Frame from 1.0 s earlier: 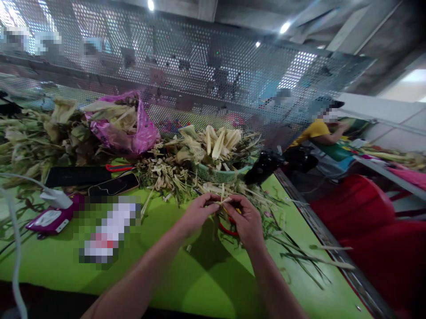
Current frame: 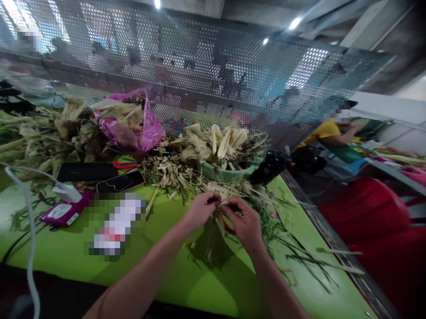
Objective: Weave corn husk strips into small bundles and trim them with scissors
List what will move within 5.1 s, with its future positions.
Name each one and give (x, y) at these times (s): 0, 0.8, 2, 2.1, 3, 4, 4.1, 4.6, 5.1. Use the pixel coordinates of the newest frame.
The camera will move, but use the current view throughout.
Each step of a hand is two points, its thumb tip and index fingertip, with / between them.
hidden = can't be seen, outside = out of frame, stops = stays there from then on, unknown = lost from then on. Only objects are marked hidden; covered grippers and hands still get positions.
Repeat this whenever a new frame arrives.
pale corn husk strip: (219, 205) (224, 202) (230, 200) (230, 201) (228, 198) (211, 210) (217, 207) hidden hidden
red and yellow scissors: (228, 222) (232, 222) (228, 222) (229, 222) (228, 219) (227, 214) (230, 213) (225, 210) (229, 211)
left hand: (220, 204)/(223, 205) (222, 201)/(218, 197) (228, 207)/(221, 201) (228, 206)/(220, 203) (224, 206)/(224, 206) (215, 203)/(215, 205) (216, 214)/(217, 216) (217, 228)/(217, 226) (223, 227)/(220, 225)
right hand: (224, 207)/(224, 205) (229, 204)/(232, 202) (229, 202)/(236, 199) (229, 202)/(237, 198) (227, 202)/(232, 198) (229, 200)/(226, 203) (235, 197)/(233, 198) (226, 199)/(226, 196) (224, 191)/(220, 189)

